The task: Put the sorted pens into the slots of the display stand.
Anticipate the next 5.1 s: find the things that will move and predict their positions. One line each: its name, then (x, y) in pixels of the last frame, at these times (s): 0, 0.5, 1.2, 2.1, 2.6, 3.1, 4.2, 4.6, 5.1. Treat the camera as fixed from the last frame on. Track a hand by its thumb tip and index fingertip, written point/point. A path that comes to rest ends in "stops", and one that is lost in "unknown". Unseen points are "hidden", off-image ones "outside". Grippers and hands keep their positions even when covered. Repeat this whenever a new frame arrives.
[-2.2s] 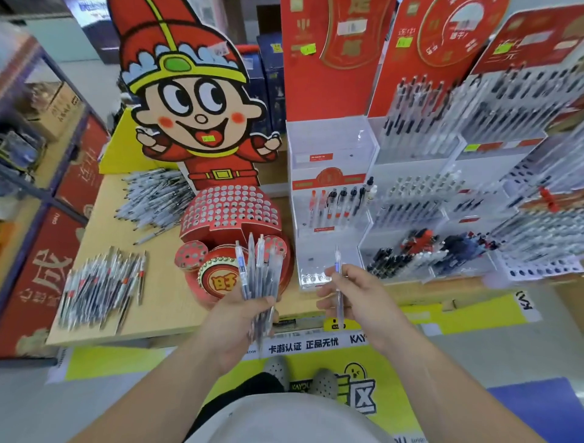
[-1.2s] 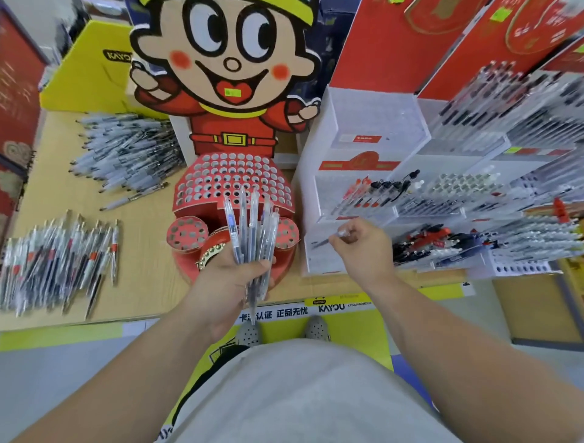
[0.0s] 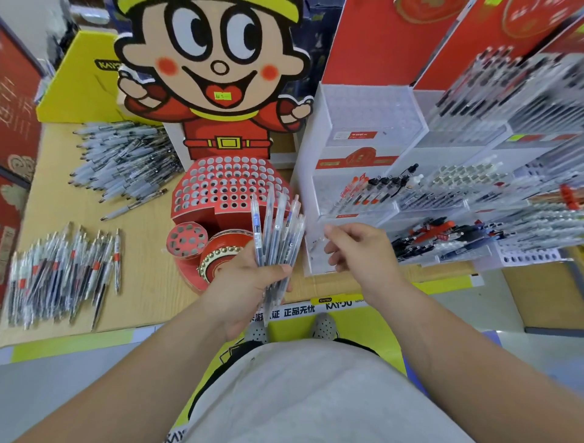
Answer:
bunch of clear pens: (276, 247) (282, 243) (255, 251) (270, 246) (317, 253) (332, 245) (288, 248) (300, 249) (325, 242)
clear gel pen: hidden (323, 250) (332, 237) (327, 246) hidden hidden (337, 247) stops
clear gel pen: hidden hidden hidden hidden (341, 262) (363, 264) (352, 240) (345, 239) (345, 241)
left hand: (288, 268)/(291, 248) (296, 264)/(299, 242) (270, 270)/(271, 256) (286, 267)/(288, 248) (335, 286)/(337, 263) (348, 270)/(346, 252) (317, 262)/(301, 247) (325, 266)/(318, 252) (359, 263)/(340, 247)
right hand: (326, 228)/(326, 241) (346, 224)/(346, 229) (341, 231)/(341, 224) (328, 245)/(329, 228) (348, 241)/(348, 243) (379, 234)/(376, 238) (350, 238)/(343, 221) (342, 238)/(336, 227) (341, 242)/(337, 232)

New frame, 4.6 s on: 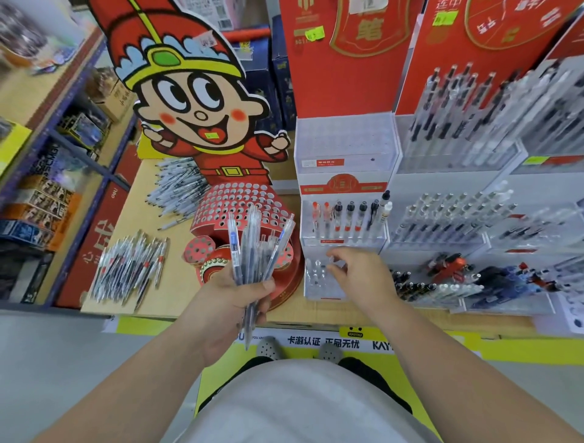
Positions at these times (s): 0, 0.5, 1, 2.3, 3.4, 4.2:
bunch of clear pens: (253, 265) (262, 260) (302, 258) (257, 265) (280, 271) (285, 265)
clear gel pen: hidden hidden (338, 252) (340, 258) hidden (336, 271)
left hand: (274, 285)/(274, 271) (289, 284)/(288, 268) (326, 292)/(324, 275) (274, 285)/(279, 281) (299, 295)/(303, 288) (300, 287)/(302, 278)
right hand: (330, 264)/(328, 252) (327, 267)/(326, 257) (360, 230)/(349, 218) (337, 261)/(341, 254) (326, 246)/(322, 247) (385, 249)/(389, 238)

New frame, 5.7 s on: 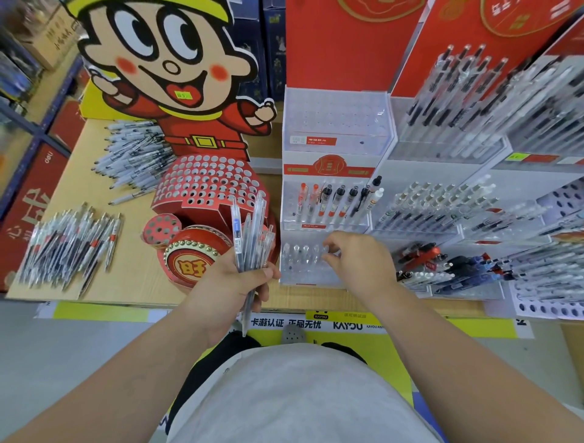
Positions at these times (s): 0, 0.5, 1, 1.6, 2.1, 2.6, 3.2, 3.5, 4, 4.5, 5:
bunch of clear pens: (250, 251) (272, 252) (299, 250) (256, 253) (253, 251) (258, 251) (312, 255) (302, 246) (264, 242) (260, 250) (267, 246)
clear gel pen: hidden (294, 254) (329, 263) (347, 250) (337, 254) (336, 256) hidden hidden hidden (334, 257) (334, 257)
clear gel pen: hidden hidden hidden hidden hidden hidden (325, 270) (323, 279) (364, 248) (349, 254) (345, 254)
left hand: (268, 270)/(271, 262) (296, 279)/(306, 284) (326, 279)/(333, 260) (277, 272)/(284, 261) (274, 270)/(280, 258) (284, 278)/(282, 272) (342, 284)/(333, 288) (330, 272)/(326, 267) (287, 264)/(285, 266) (282, 265)/(276, 279) (285, 265)/(278, 283)
right hand: (322, 251)/(326, 244) (318, 236)/(313, 229) (348, 249)/(346, 243) (356, 244)/(357, 235) (337, 255)/(336, 244) (333, 252)/(337, 233) (332, 257)/(335, 252) (350, 253)/(348, 236) (389, 234)/(390, 222) (357, 249)/(357, 237) (345, 253)/(345, 248)

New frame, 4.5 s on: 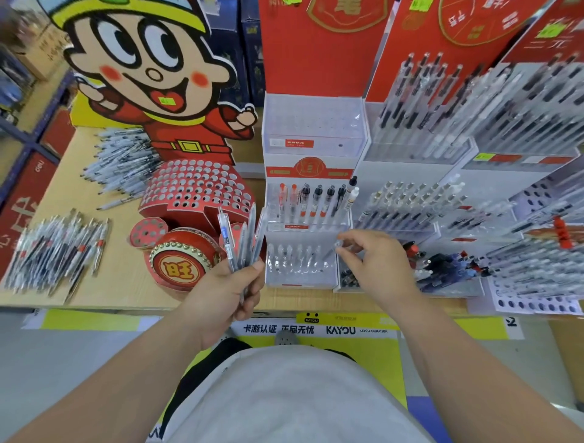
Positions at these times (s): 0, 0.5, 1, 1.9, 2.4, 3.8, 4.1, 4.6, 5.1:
bunch of clear pens: (242, 248) (248, 245) (274, 241) (248, 247) (246, 247) (231, 238) (199, 225) (219, 239) (204, 247)
clear gel pen: hidden hidden (299, 236) (347, 245) (338, 252) hidden hidden hidden hidden
clear gel pen: hidden hidden hidden hidden hidden (315, 231) (275, 252) (238, 278) (272, 278)
left hand: (263, 263)/(258, 277) (266, 263)/(259, 281) (294, 263)/(280, 286) (267, 267)/(263, 278) (265, 266)/(265, 274) (254, 255)/(274, 258) (226, 245)/(237, 248) (234, 264)/(235, 275) (212, 258)/(205, 275)
right hand: (339, 248)/(338, 236) (327, 253)/(328, 247) (329, 229)/(328, 224) (359, 239)/(358, 228) (340, 252)/(339, 239) (328, 230)/(332, 221) (282, 260)/(288, 251) (231, 291)/(230, 281) (276, 279)/(276, 274)

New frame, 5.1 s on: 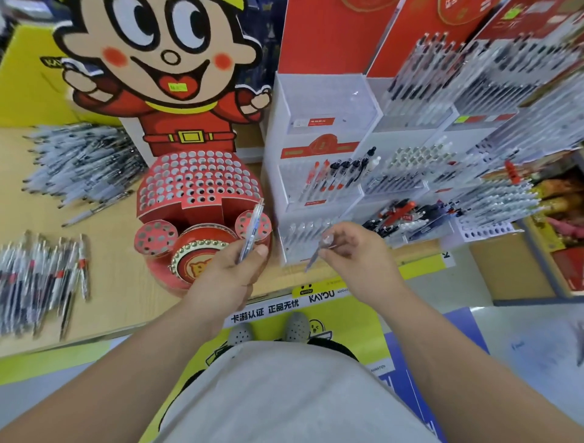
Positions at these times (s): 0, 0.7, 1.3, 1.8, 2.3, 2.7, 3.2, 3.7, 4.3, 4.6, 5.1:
bunch of clear pens: (250, 236) (243, 232) (233, 230) (232, 235) (237, 238) (274, 242) hidden hidden hidden hidden hidden
clear gel pen: (318, 251) (299, 233) (308, 235) (298, 238) (294, 239) hidden hidden hidden hidden hidden hidden
clear gel pen: hidden hidden hidden hidden hidden (290, 240) (321, 232) (335, 226) (317, 227) (314, 230) (310, 237)
clear gel pen: hidden hidden hidden hidden hidden hidden (299, 221) (290, 220) (275, 234) (274, 224) (271, 227)
left hand: (261, 245)/(259, 262) (241, 236)/(249, 255) (237, 239)/(239, 257) (236, 243)/(240, 259) (240, 248)/(243, 263) (278, 249)/(275, 262) (307, 234)/(311, 246) (287, 233)/(305, 239) (275, 249)/(292, 252) (272, 239)/(288, 245) (267, 240)/(283, 247)
right hand: (321, 252)/(324, 246) (306, 236)/(306, 228) (314, 239)/(312, 232) (296, 241)/(297, 236) (291, 244)/(292, 243) (309, 235)/(305, 243) (338, 221)/(335, 226) (346, 218)/(344, 210) (321, 224)/(316, 217) (316, 229)/(315, 226) (317, 237)/(318, 237)

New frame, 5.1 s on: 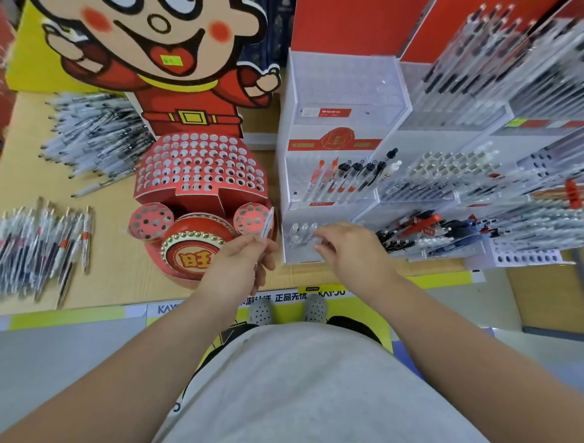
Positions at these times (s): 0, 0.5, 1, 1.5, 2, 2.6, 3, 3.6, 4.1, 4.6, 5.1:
clear gel pen: (266, 227) (266, 229) (315, 234) (329, 242) (334, 253) (334, 237) (327, 235) (313, 240) stops
left hand: (260, 240)/(276, 251) (260, 243)/(275, 253) (283, 249)/(299, 260) (297, 241)/(299, 239) (322, 230)/(329, 208) (297, 229)/(294, 217) (296, 244)/(297, 233) (293, 242)/(297, 235) (301, 242)/(298, 237) stops
right hand: (318, 243)/(320, 242) (304, 243)/(306, 233) (327, 216)/(326, 213) (356, 252)/(358, 245) (326, 241)/(323, 227) (338, 239)/(342, 236) (328, 238)/(331, 236) (309, 240)/(315, 242) stops

